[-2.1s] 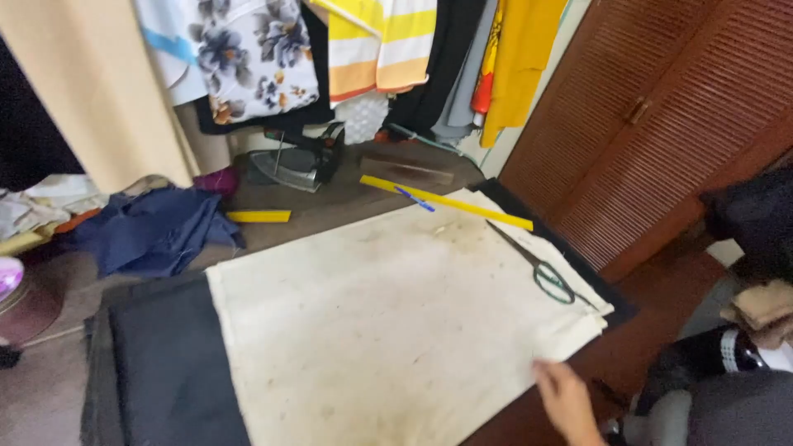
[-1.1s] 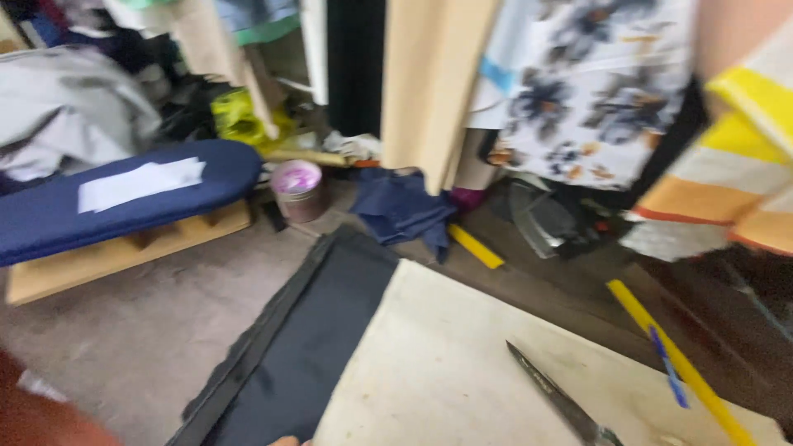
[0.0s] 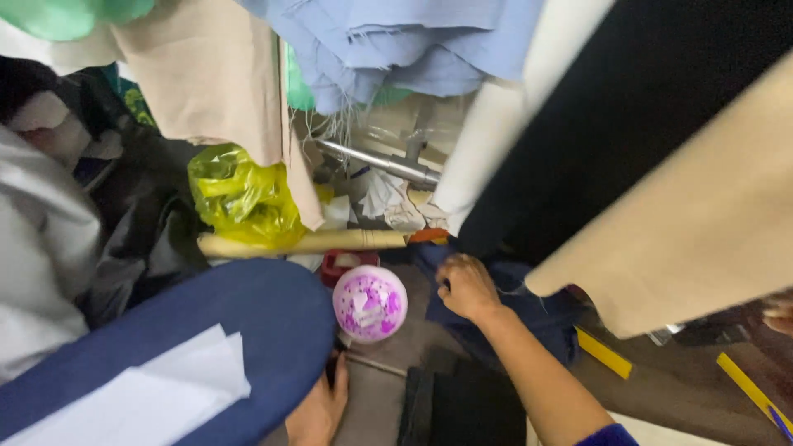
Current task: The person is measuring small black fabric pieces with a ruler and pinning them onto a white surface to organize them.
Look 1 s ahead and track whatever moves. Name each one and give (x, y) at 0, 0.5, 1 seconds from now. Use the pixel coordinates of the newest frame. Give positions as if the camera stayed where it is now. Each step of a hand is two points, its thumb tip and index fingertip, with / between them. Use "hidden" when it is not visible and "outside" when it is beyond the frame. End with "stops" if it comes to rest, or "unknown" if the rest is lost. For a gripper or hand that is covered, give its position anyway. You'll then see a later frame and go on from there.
frayed navy blue cloth: (514, 310) (495, 289) (495, 289)
left hand: (344, 358)/(327, 348) (336, 373)/(328, 367) unknown
right hand: (441, 285)/(437, 274) (442, 270)/(430, 269) (434, 349)/(437, 341)

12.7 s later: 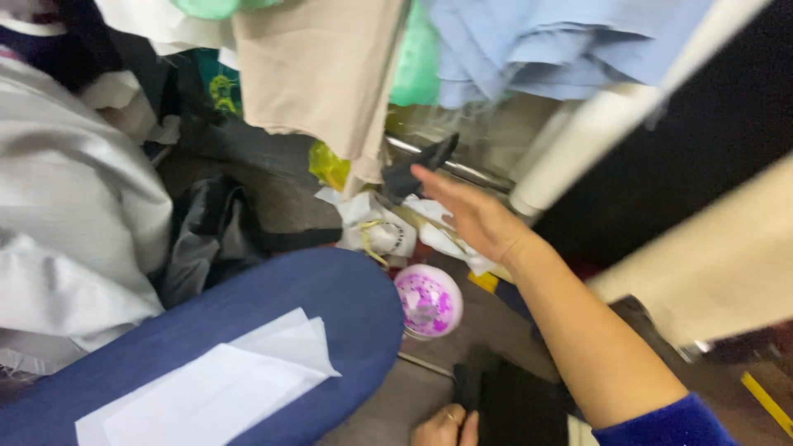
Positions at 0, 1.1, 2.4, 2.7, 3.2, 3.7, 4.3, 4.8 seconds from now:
long yellow ruler: (768, 404) (768, 404) outside outside outside stops
right hand: (441, 183)/(413, 169) outside outside outside outside outside outside outside

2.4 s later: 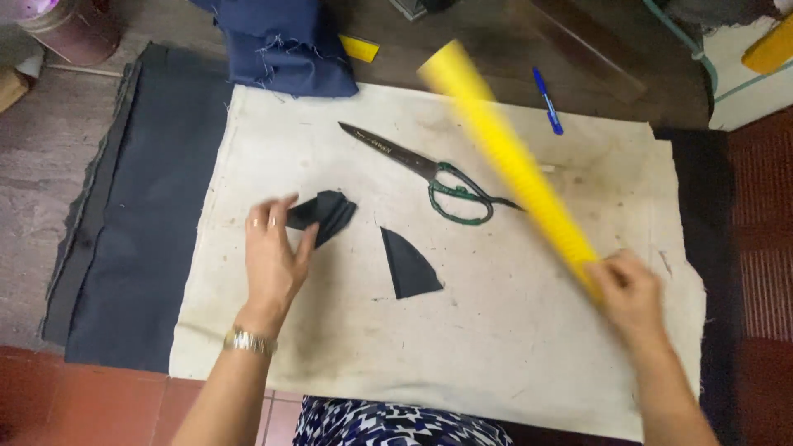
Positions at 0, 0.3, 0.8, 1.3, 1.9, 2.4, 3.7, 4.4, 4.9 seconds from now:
large scissors with green handles: (431, 172) (431, 172) (436, 168) (478, 153) stops
long yellow ruler: (520, 176) (498, 249) (493, 242) stops
rounded triangular black fabric piece: (408, 266) (408, 266) (408, 266) (408, 266) (407, 264) (413, 264) (368, 233) (349, 261) (352, 254)
notched black fabric scrap: (316, 208) (314, 211) (286, 198) (272, 175) stops
small folded black fabric scrap: (336, 219) (333, 224) (307, 222) (280, 220) (272, 221) stops
left hand: (313, 224)/(294, 195) (321, 220)/(298, 182) (263, 206)/(261, 197) (297, 236)/(292, 212) (406, 273)/(405, 270) (398, 267)/(399, 263) (336, 246)/(348, 241) (322, 306)/(347, 282) (368, 283)/(372, 249)
right hand: (590, 266)/(598, 281) (544, 277)/(560, 285) (421, 185)/(434, 158) (479, 165)/(481, 144) (460, 275)/(456, 268) (425, 268)/(424, 272) (417, 250)/(412, 240) (380, 255)/(356, 245) (388, 244)/(369, 226)

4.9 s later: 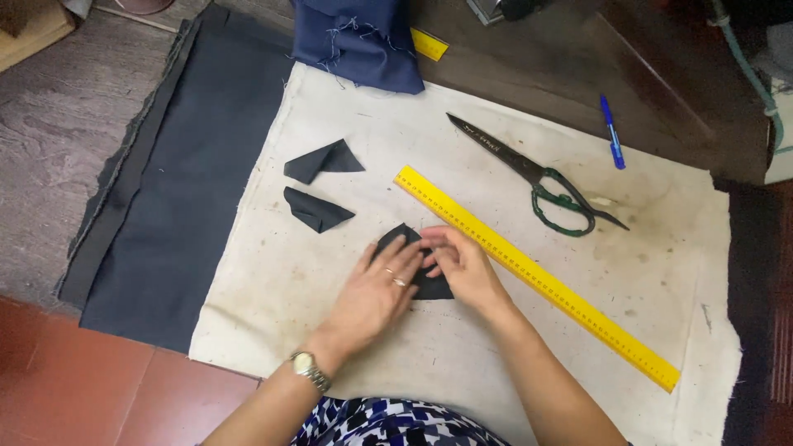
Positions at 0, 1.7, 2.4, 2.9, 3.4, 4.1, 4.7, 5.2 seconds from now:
rounded triangular black fabric piece: (411, 263) hidden hidden outside stops
round container with purple perforated top: (145, 5) (145, 5) outside (22, 157) (35, 166) outside stops
right hand: (439, 254)/(421, 233) outside outside outside outside outside (13, 153)/(3, 142) outside

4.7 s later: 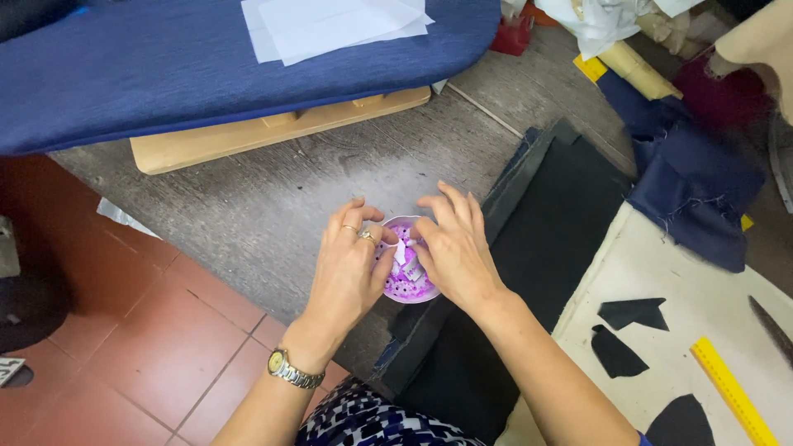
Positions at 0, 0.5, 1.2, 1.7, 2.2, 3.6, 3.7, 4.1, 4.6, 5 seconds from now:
small white chalk piece: (400, 253) (440, 247) (430, 256) (412, 266) (388, 262) (404, 269) stops
silver razor blade: (413, 269) (413, 269) (413, 269) (413, 269) (415, 267) (411, 297) (409, 297) (415, 290) stops
left hand: (390, 251)/(393, 243) (442, 269)/(436, 250) (429, 261)/(427, 254) (412, 270)/(409, 264) (391, 266)/(388, 255) (407, 274)/(406, 257) (410, 274)/(409, 259) stops
right hand: (415, 248)/(416, 240) (446, 250)/(446, 256) (437, 254)/(435, 258) (432, 262)/(426, 258) (431, 274)/(426, 258) (413, 295)/(404, 298) (413, 295)/(402, 299) (416, 283)/(414, 290) stops

